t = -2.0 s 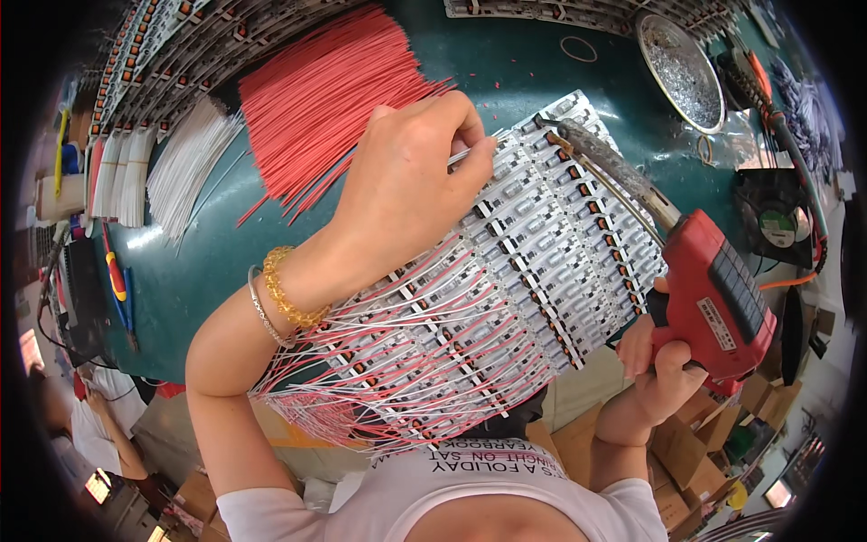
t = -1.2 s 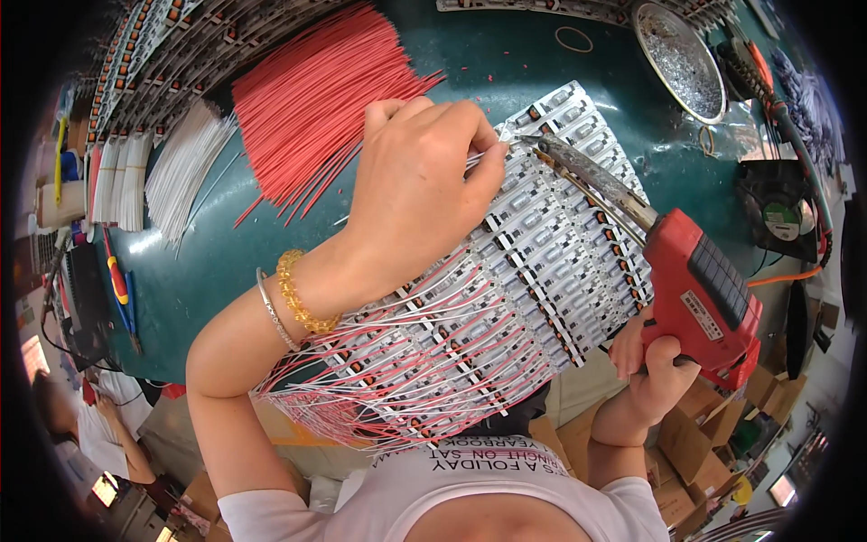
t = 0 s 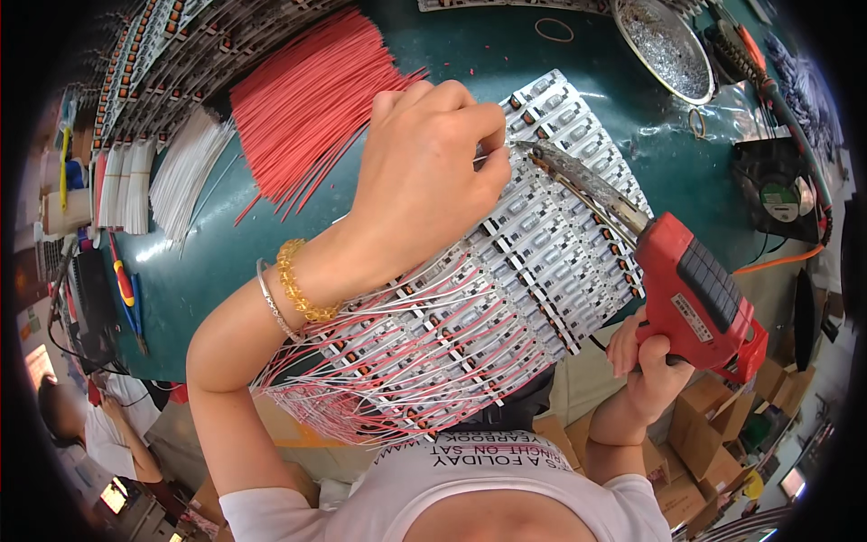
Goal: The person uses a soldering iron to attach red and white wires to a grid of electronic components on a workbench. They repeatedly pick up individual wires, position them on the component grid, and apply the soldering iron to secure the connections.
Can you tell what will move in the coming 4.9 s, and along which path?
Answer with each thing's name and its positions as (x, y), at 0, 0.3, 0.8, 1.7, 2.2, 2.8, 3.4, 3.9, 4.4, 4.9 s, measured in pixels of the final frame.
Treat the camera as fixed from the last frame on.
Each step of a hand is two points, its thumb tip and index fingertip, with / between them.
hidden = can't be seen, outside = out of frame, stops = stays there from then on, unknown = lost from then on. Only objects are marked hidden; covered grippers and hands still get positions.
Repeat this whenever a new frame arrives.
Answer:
red soldering gun: (673, 259) (695, 273) (718, 301) (714, 324) (708, 315) (706, 308) (684, 287) (691, 303) (685, 307) (688, 316)
small bunch of white wires: hidden hidden hidden (216, 128) (181, 162) (469, 182) (482, 175) (473, 175) (494, 197) (497, 195)
left hand: (497, 153)/(481, 150) (499, 151)/(484, 149) (218, 145)/(209, 136) (208, 138)/(211, 138) (178, 161)/(178, 160) (497, 179)/(476, 178) (507, 175)/(480, 176) (500, 168)/(475, 170) (518, 192)/(496, 199) (517, 191)/(496, 198)
right hand: (666, 337)/(647, 291) (677, 358)/(658, 287) (699, 374)/(677, 299) (692, 389)/(672, 314) (690, 388)/(665, 311) (685, 399)/(659, 305) (670, 369)/(648, 312) (668, 386)/(654, 305) (666, 392)/(648, 320) (662, 399)/(650, 320)

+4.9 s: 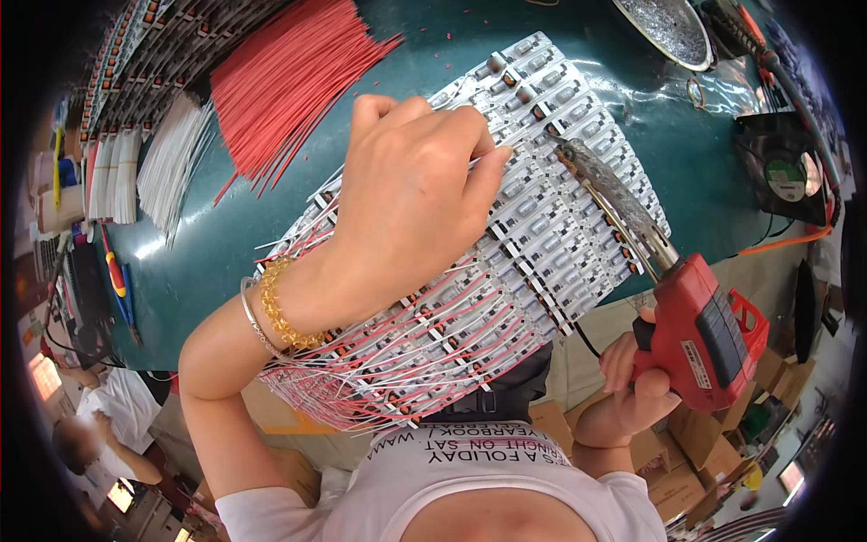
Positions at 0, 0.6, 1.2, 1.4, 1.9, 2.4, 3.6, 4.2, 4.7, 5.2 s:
red soldering gun: (691, 295) (702, 310) (685, 309) (674, 304) (689, 319) (678, 319) (679, 334) (679, 343) (688, 353) (671, 349)
small bunch of white wires: (475, 161) (477, 187) (497, 179) (495, 179) (491, 180) (504, 196) (509, 218) (506, 217) (515, 215) (552, 215)
left hand: (498, 156)/(475, 163) (508, 177)/(490, 184) (514, 172)/(492, 186) (513, 171)/(491, 185) (509, 171)/(490, 179) (518, 189)/(504, 193) (527, 208)/(511, 218) (525, 206)/(510, 214) (542, 217)/(530, 220) (551, 214)/(535, 225)
right hand: (662, 387)/(650, 300) (673, 397)/(658, 306) (657, 394)/(642, 320) (650, 389)/(642, 316) (662, 407)/(651, 317) (657, 400)/(643, 327) (653, 415)/(643, 337) (651, 417)/(644, 338) (657, 427)/(649, 340) (642, 422)/(632, 353)

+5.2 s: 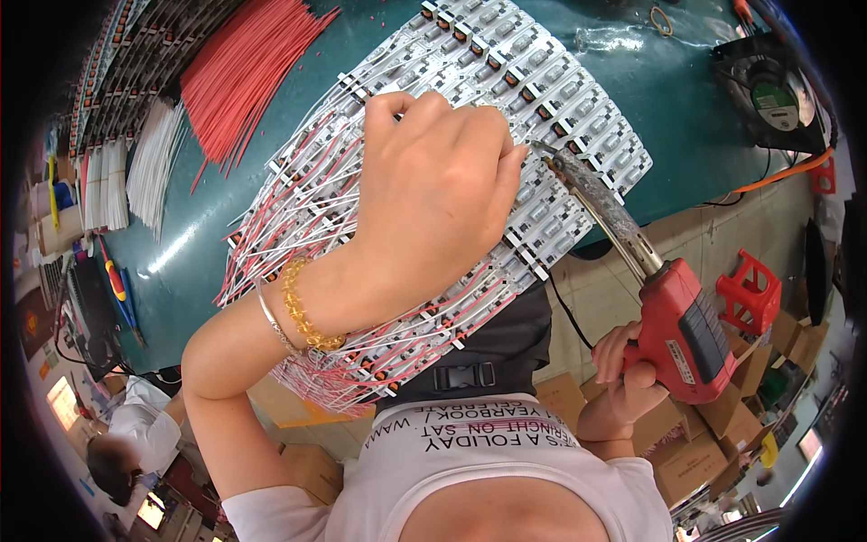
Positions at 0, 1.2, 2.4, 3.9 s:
red soldering gun: (673, 298) (671, 311) (689, 317) (691, 333)
small bunch of white wires: (515, 153) (532, 173) (435, 169) (544, 178)
left hand: (514, 152)/(496, 164) (518, 173)/(503, 186) (403, 176)/(410, 167) (533, 180)/(516, 187)
right hand: (647, 383)/(632, 306) (645, 393)/(633, 313) (659, 395)/(648, 307) (655, 409)/(652, 317)

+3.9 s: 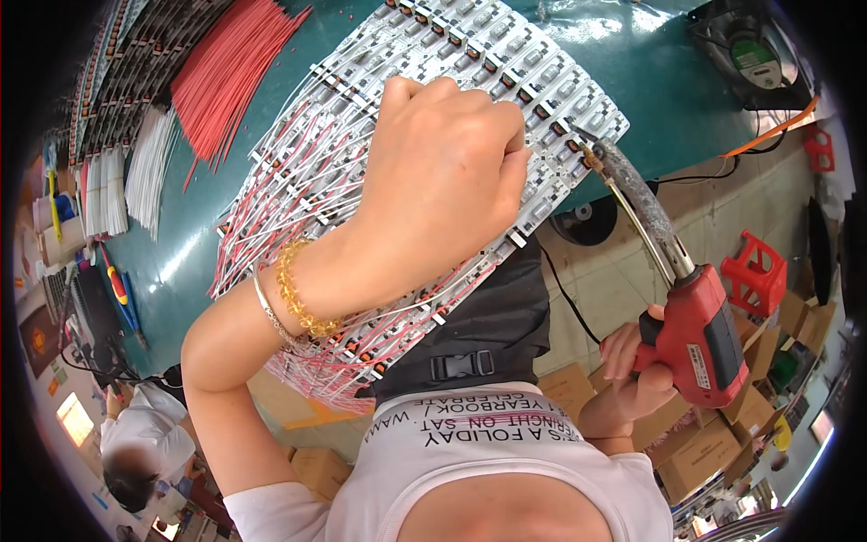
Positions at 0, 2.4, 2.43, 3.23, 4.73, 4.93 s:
red soldering gun: (695, 304) (780, 276) (777, 269) (746, 253) (684, 348) (661, 348)
small bunch of white wires: hidden (146, 154) (145, 148) (166, 159) (487, 248) (483, 264)
left hand: (514, 152)/(497, 159) (148, 156)/(153, 158) (147, 153)/(153, 155) (161, 159)/(157, 164) (477, 222)/(463, 225) (467, 228)/(456, 234)
right hand: (662, 387)/(653, 290) (747, 370)/(744, 262) (744, 364)/(737, 257) (725, 327)/(698, 245) (653, 425)/(643, 324) (637, 431)/(624, 338)

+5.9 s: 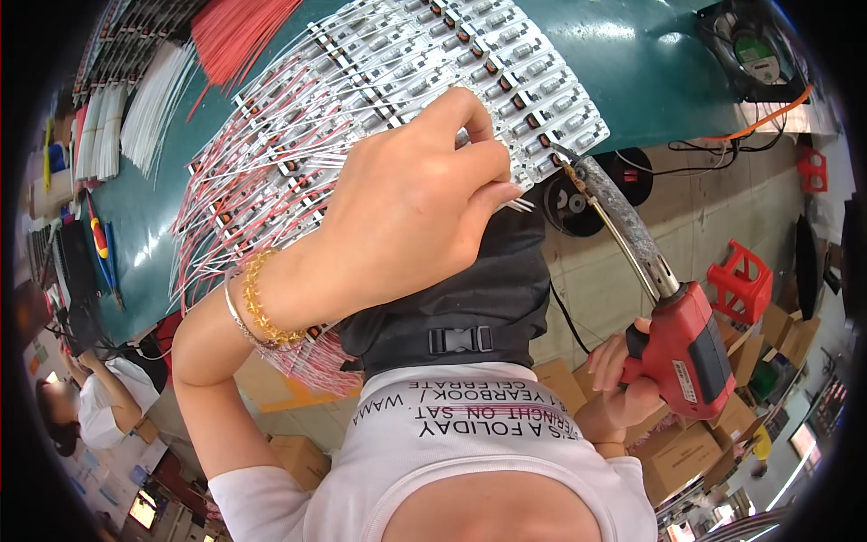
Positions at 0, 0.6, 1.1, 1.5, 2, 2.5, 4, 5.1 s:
red soldering gun: (681, 317) (661, 315) (660, 325) (686, 301) (684, 194) (712, 172) (675, 17) (677, 13)
small bunch of white wires: (512, 202) (516, 198) (520, 201) (537, 195) (309, 116) (153, 98) (177, 90) hidden
left hand: (485, 185)/(483, 180) (488, 170)/(481, 174) (497, 175)/(487, 177) (523, 194)/(503, 186) (452, 156)/(425, 133) (155, 97)/(160, 102) (169, 85)/(170, 90) (184, 77)/(182, 64)
right hand: (645, 401)/(637, 303) (621, 391)/(627, 323) (627, 413)/(629, 322) (659, 369)/(645, 293) (646, 256)/(622, 224) (653, 223)/(640, 232) (686, 83)/(672, 90) (683, 80)/(634, 34)

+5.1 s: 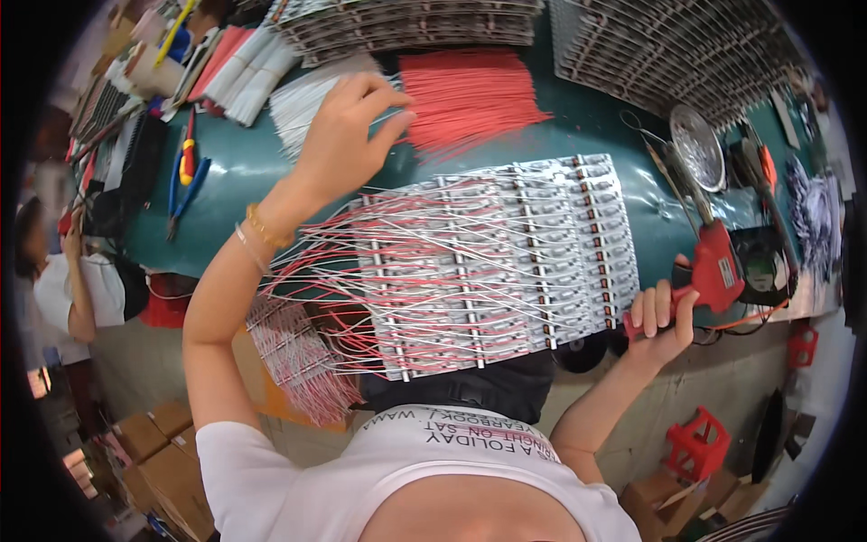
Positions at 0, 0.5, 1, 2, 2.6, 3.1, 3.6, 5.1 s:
red soldering gun: (714, 249) (717, 260) (716, 249) (718, 254) (712, 257) (708, 253) (708, 257) (669, 291)
small bunch of red wires: hidden hidden hidden hidden hidden (495, 101) (459, 22) (520, 185)
right hand: (697, 293)/(682, 255) (700, 298)/(690, 262) (701, 284)/(689, 252) (702, 292)/(691, 257) (694, 302)/(680, 260) (687, 303)/(672, 261) (687, 306)/(671, 263) (647, 343)/(641, 308)

